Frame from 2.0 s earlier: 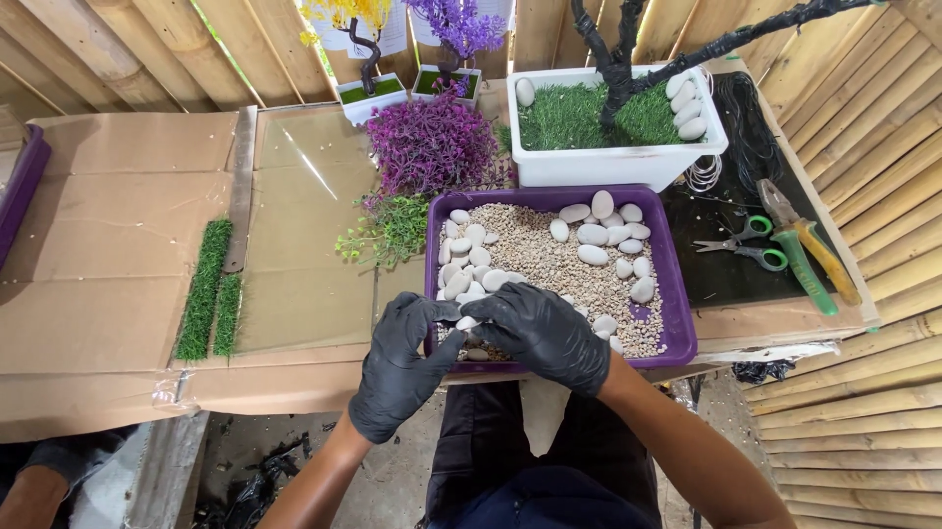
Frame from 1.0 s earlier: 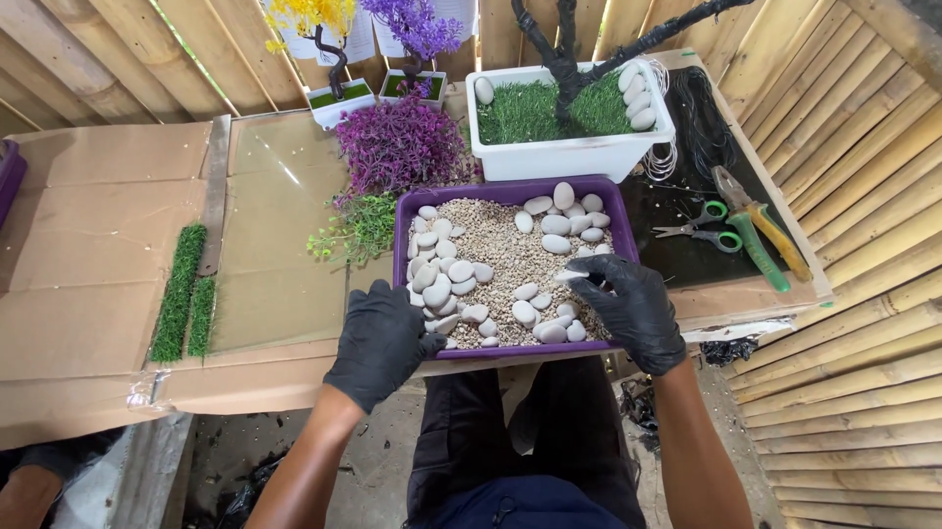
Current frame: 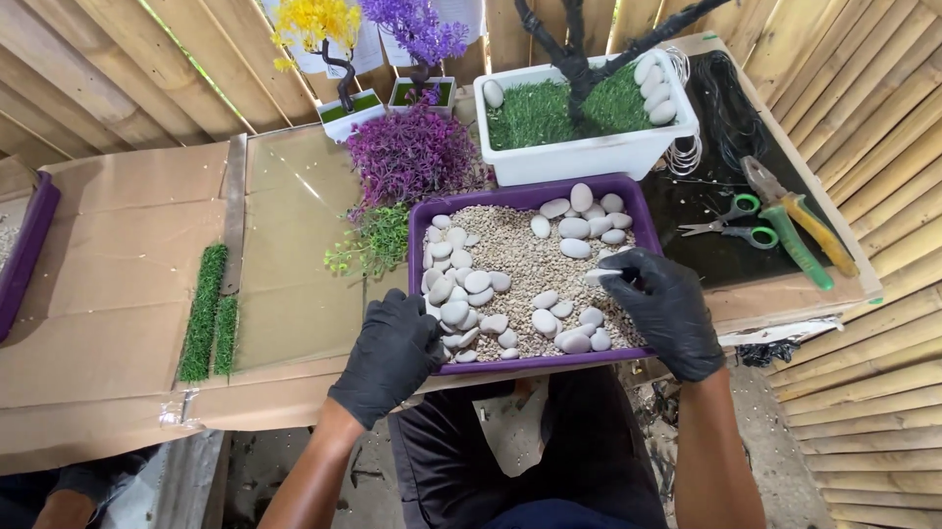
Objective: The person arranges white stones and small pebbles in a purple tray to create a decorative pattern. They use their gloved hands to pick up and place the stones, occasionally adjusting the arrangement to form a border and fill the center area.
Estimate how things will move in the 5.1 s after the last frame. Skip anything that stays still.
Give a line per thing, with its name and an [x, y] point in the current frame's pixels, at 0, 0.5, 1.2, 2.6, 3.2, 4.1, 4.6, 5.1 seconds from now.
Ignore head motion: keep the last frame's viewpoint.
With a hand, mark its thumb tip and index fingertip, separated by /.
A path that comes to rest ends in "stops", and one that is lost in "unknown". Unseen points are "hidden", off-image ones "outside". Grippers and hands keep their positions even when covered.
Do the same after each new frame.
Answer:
left hand: [445, 347]/[426, 342] [448, 348]/[432, 342] [458, 347]/[451, 322] [507, 354]/[492, 346] [538, 361]/[514, 337] [563, 323]/[560, 277] [607, 367]/[596, 343] [564, 344]/[548, 324]
right hand: [597, 278]/[600, 265] [594, 276]/[599, 268] [597, 279]/[600, 271] [602, 285]/[594, 276] [602, 282]/[595, 275] [600, 284]/[597, 277] [620, 261]/[616, 255] [621, 260]/[618, 257]

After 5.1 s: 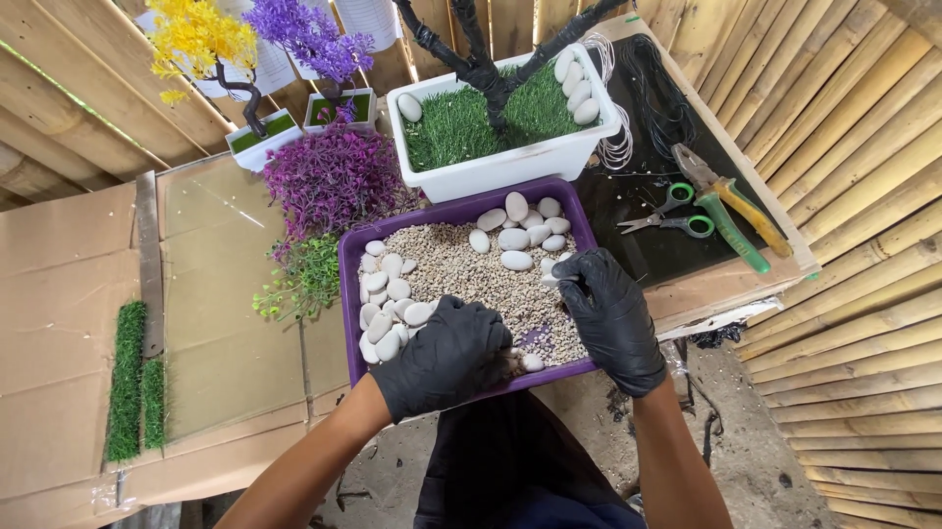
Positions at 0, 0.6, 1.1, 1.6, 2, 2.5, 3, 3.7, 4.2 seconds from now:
thin flat white stone: [552, 279] hidden hidden hidden hidden [497, 381] stops
smooth white stone: hidden hidden hidden hidden hidden hidden [368, 253] [421, 257] [505, 244]
left hand: [513, 370]/[495, 351] [504, 376]/[487, 364] [498, 283]/[487, 264] [478, 394]/[475, 358] [445, 418]/[448, 353] [401, 317]/[396, 263] [345, 262]/[359, 242] [377, 300]/[360, 291] [374, 315]/[362, 311]
right hand: [560, 276]/[556, 274] [558, 280]/[551, 272] [584, 269]/[569, 256] [530, 317]/[526, 311] [500, 384]/[482, 372] [476, 359]/[477, 343] [391, 273]/[372, 263] [419, 265]/[414, 250] [494, 240]/[493, 229]

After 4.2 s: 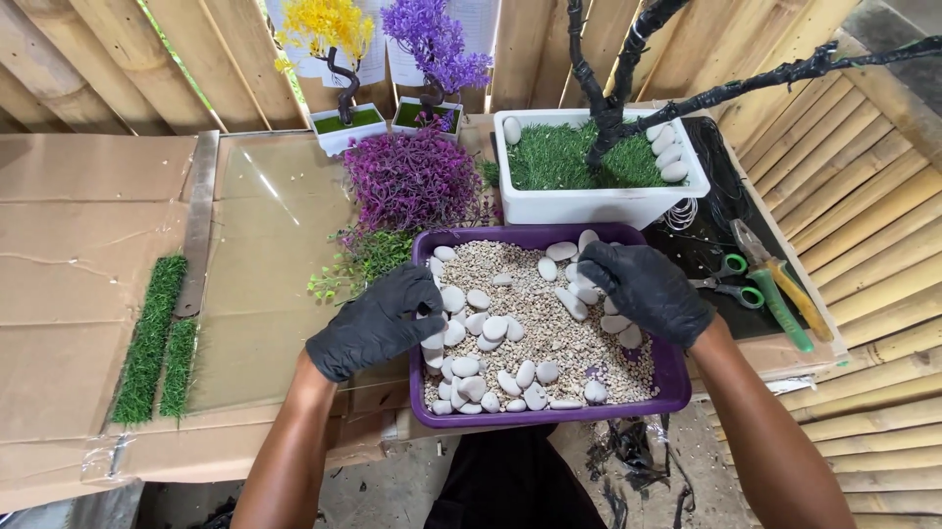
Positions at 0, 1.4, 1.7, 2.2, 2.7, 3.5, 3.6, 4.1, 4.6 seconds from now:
rounded white stone: hidden [476, 297] [536, 268] [581, 273] [579, 274] hidden hidden hidden hidden
flat oval white stone: hidden hidden hidden hidden hidden hidden hidden [447, 278] [467, 278]
left hand: [447, 318]/[435, 312] [438, 315]/[427, 304] [428, 282]/[431, 268] [432, 270]/[436, 251] [438, 259]/[426, 248] [431, 290]/[433, 269] [438, 289]/[439, 271] [437, 263]/[432, 248] [457, 290]/[458, 255]
right hand: [578, 269]/[574, 258] [471, 283]/[464, 280] [536, 273]/[525, 253] [576, 260]/[566, 247] [437, 288]/[444, 268] [562, 269]/[566, 261] [563, 269]/[567, 261] [462, 288]/[462, 256] [476, 284]/[475, 244]

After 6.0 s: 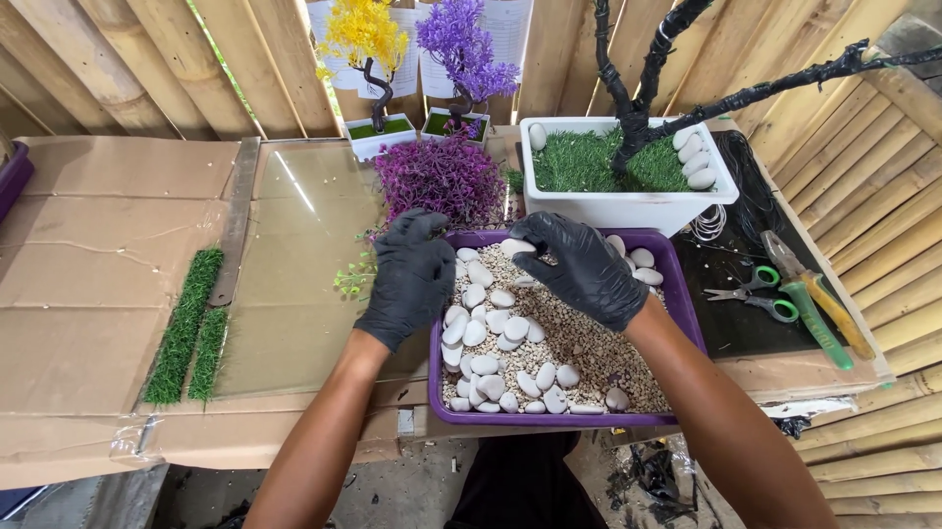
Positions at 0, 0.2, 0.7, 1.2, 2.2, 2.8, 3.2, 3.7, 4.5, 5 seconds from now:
flat oval white stone: [518, 248] [521, 245] [597, 224] [744, 181] [676, 134] [670, 141] hidden hidden hidden [687, 136]
left hand: [444, 264]/[447, 256] [364, 227]/[362, 227] [324, 219]/[322, 201] [512, 234]/[512, 217] [505, 236]/[507, 224] [505, 233]/[507, 220] [503, 235]/[506, 221] [502, 234]/[504, 222] [503, 234]/[505, 219] [508, 237]/[512, 226]
right hand: [512, 253]/[511, 234] [518, 250]/[517, 232] [593, 234]/[585, 208] [739, 176]/[747, 151] [668, 138]/[671, 136] [658, 122]/[669, 129] [660, 136]/[674, 122] [652, 144]/[667, 128] [664, 141]/[674, 105] [612, 267]/[608, 248]

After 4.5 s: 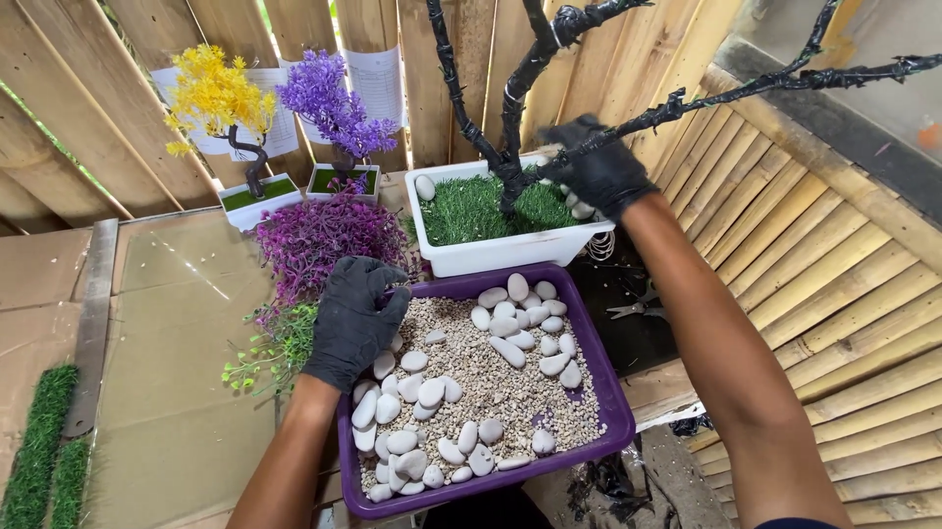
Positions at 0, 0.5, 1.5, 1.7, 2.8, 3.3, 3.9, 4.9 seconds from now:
oval white stone: [518, 287] [517, 290] [563, 161] [532, 171] hidden [551, 177] stops
oblong white stone: [492, 297] [492, 297] [492, 297] [492, 297] [492, 297] [492, 297] [483, 303] [585, 212]
right hand: [543, 177]/[545, 142] [515, 307]/[508, 288] [556, 170]/[565, 156] [532, 169]/[531, 161] [546, 166]/[527, 152] [591, 224]/[594, 228] [468, 294]/[471, 290] [592, 213]/[587, 201]

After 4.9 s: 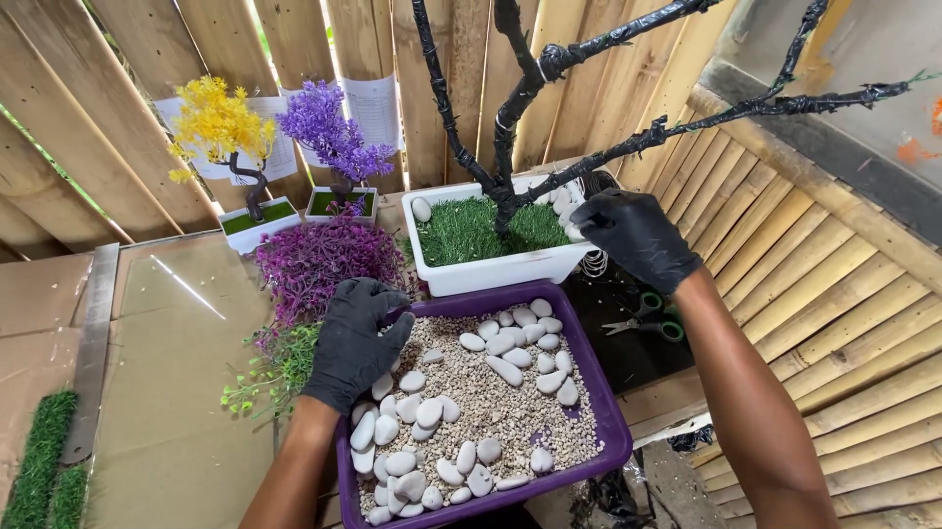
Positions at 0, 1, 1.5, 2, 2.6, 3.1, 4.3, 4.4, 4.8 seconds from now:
small oval white stone: [499, 344] [499, 344] [499, 344] [495, 344] [576, 246] [565, 233] [569, 227] stops
right hand: [582, 232]/[577, 220] [575, 231]/[580, 229] [579, 232]/[583, 231] [515, 348]/[511, 332] [570, 257]/[570, 244] [565, 239]/[567, 242] [582, 243]/[572, 232] [570, 268]/[559, 249] [513, 320]/[522, 322]

